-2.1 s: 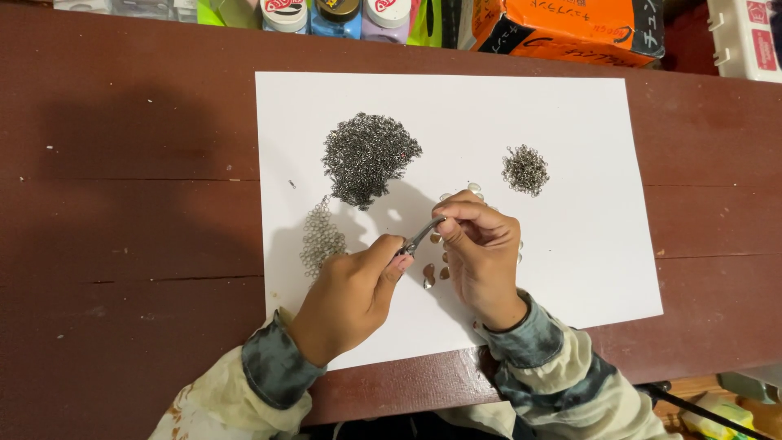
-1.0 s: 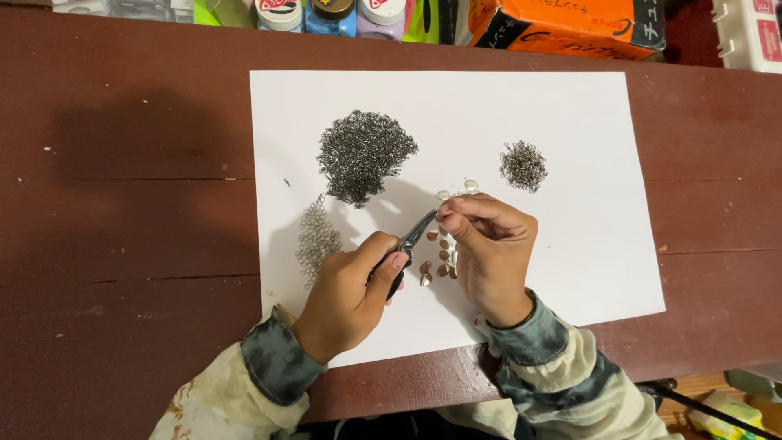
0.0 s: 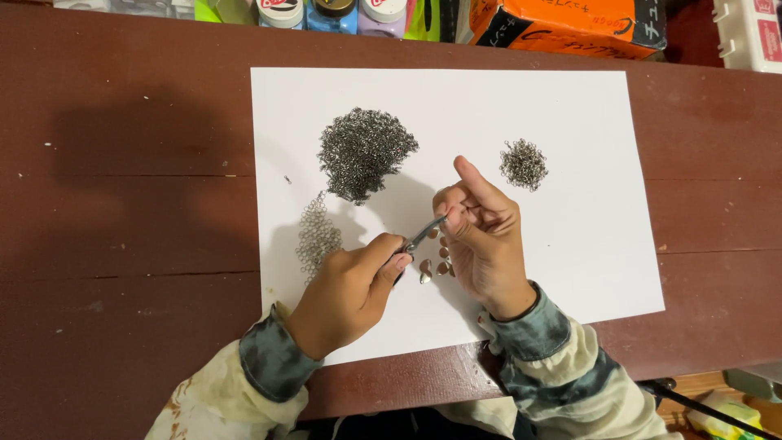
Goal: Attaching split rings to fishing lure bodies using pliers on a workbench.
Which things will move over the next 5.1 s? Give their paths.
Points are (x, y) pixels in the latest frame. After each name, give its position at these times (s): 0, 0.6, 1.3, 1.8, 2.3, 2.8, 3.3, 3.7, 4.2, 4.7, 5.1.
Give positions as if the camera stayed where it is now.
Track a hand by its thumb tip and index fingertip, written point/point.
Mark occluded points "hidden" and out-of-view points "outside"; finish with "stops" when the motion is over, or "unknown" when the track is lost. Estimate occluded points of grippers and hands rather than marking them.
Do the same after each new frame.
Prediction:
black-handled split ring pliers: (407, 247) (402, 239) (402, 240) (405, 245) (406, 245) (402, 243) (396, 237) (409, 244) (402, 246) (401, 240) (394, 236)
left hand: (397, 255)/(403, 264) (387, 247)/(397, 234) (395, 249)/(396, 237) (398, 257)/(401, 258) (401, 257)/(403, 263) (398, 250)/(401, 253) (392, 246)/(394, 236) (402, 254)/(409, 256) (394, 251)/(397, 265) (398, 252)/(397, 241) (390, 248)/(392, 238)
right hand: (447, 212)/(462, 161) (442, 209)/(456, 151) (444, 205)/(466, 144) (446, 211)/(466, 146) (446, 211)/(467, 144) (445, 213)/(470, 146) (445, 209)/(458, 158) (448, 208)/(474, 149) (442, 210)/(476, 144) (441, 215)/(461, 153) (455, 197)/(459, 166)

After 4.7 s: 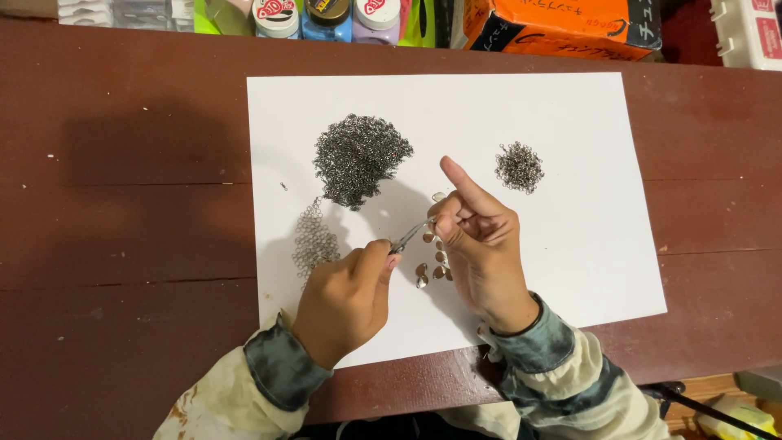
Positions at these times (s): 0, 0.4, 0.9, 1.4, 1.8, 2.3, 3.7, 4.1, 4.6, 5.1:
black-handled split ring pliers: (395, 248) (388, 245) (351, 219) (255, 195) (248, 188) (261, 183) (380, 241) (385, 241) (380, 241) (301, 205)
small metal lure fitting with split ring: (433, 219) (442, 210) hidden hidden hidden hidden (414, 203) (415, 207) (414, 206) hidden
left hand: (392, 260)/(391, 250) (384, 257)/(386, 247) (345, 231)/(353, 235) (247, 201)/(269, 207) (241, 194)/(266, 204) (256, 194)/(274, 199) (375, 248)/(371, 266) (375, 248)/(374, 266) (371, 244)/(372, 266) (294, 215)/(312, 219)
right hand: (433, 222)/(451, 162) (446, 205)/(450, 175) (452, 192)/(444, 207) (391, 216)/(393, 215) (326, 211)/(316, 209) (328, 197)/(324, 197) (413, 199)/(412, 206) (415, 203)/(417, 210) (414, 209)/(418, 210) (376, 213)/(379, 212)

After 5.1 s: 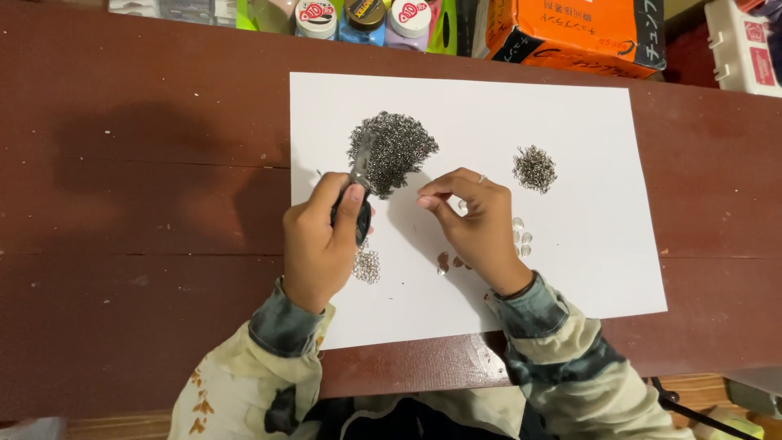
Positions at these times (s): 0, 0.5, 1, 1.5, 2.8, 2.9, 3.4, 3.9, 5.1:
black-handled split ring pliers: (357, 181) (333, 169) (340, 169) (341, 172) (412, 216) stops
left hand: (350, 189)/(364, 195) (324, 177)/(338, 188) (332, 180)/(344, 191) (334, 183)/(345, 194) (408, 218)/(408, 238) (410, 218)/(408, 240) (403, 221)/(402, 248) (405, 225)/(405, 236) (408, 226)/(409, 245)
right hand: (417, 196)/(420, 195) (380, 225)/(374, 225) (375, 226)/(372, 225) (372, 223)/(371, 223) (443, 180)/(443, 185) (441, 180)/(443, 185) (437, 185)/(440, 184) (438, 188)/(439, 188) (435, 192)/(436, 190)

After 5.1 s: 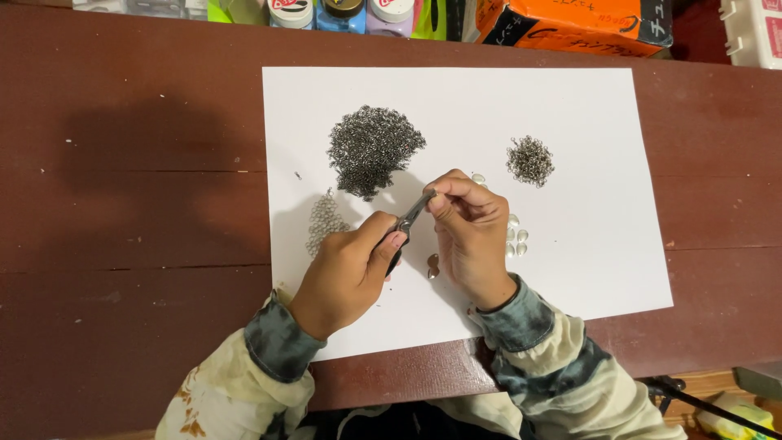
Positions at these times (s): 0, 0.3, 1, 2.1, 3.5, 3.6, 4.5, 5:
right hand: (427, 193)/(428, 191) (429, 191)/(428, 187) (433, 191)/(442, 179) (438, 191)/(452, 153) (428, 193)/(452, 148) (428, 191)/(452, 146) (436, 187)/(431, 147) (429, 189)/(419, 192)

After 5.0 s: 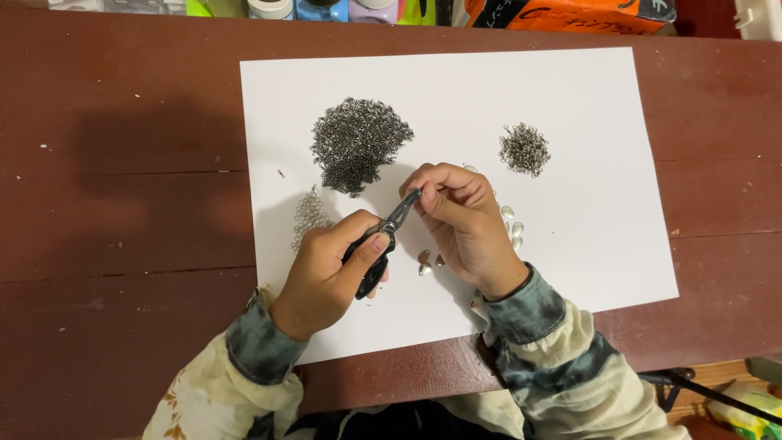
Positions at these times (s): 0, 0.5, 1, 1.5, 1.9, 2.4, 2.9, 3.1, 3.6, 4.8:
black-handled split ring pliers: (386, 229) (386, 223) (387, 219) (387, 225) (386, 221) (376, 215) (388, 223) (388, 225) (390, 230) (369, 211)
left hand: (380, 239)/(390, 265) (377, 229)/(383, 227) (376, 223)/(379, 217) (383, 229)/(386, 248) (380, 227)/(385, 246) (371, 226)/(378, 237) (377, 231)/(385, 246) (377, 232)/(385, 247) (379, 234)/(386, 243) (364, 226)/(369, 219)

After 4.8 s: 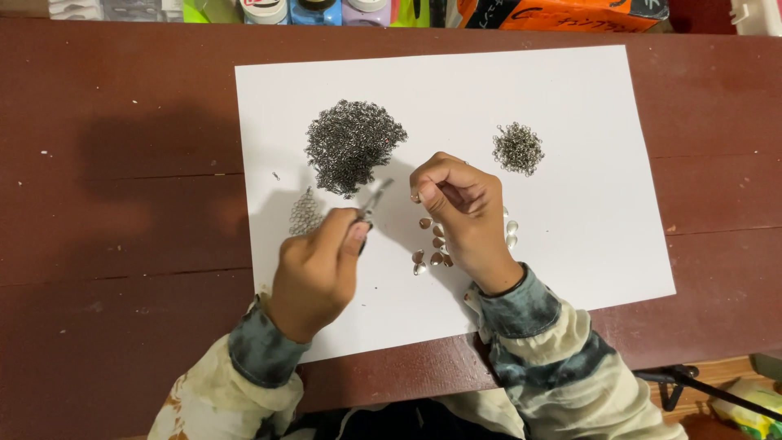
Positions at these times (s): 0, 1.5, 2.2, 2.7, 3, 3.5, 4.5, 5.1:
black-handled split ring pliers: (363, 215) (332, 147) (255, 174) stops
left hand: (359, 230)/(364, 223) (347, 139)/(358, 145) (261, 170)/(280, 189) (255, 174)/(275, 196) stops
right hand: (417, 178)/(411, 198) (453, 206)/(446, 178) (335, 201)/(332, 199) (351, 205)/(344, 208) (345, 213)/(339, 209) (340, 209)/(336, 206) (331, 214)/(329, 211) (346, 238)/(339, 233)

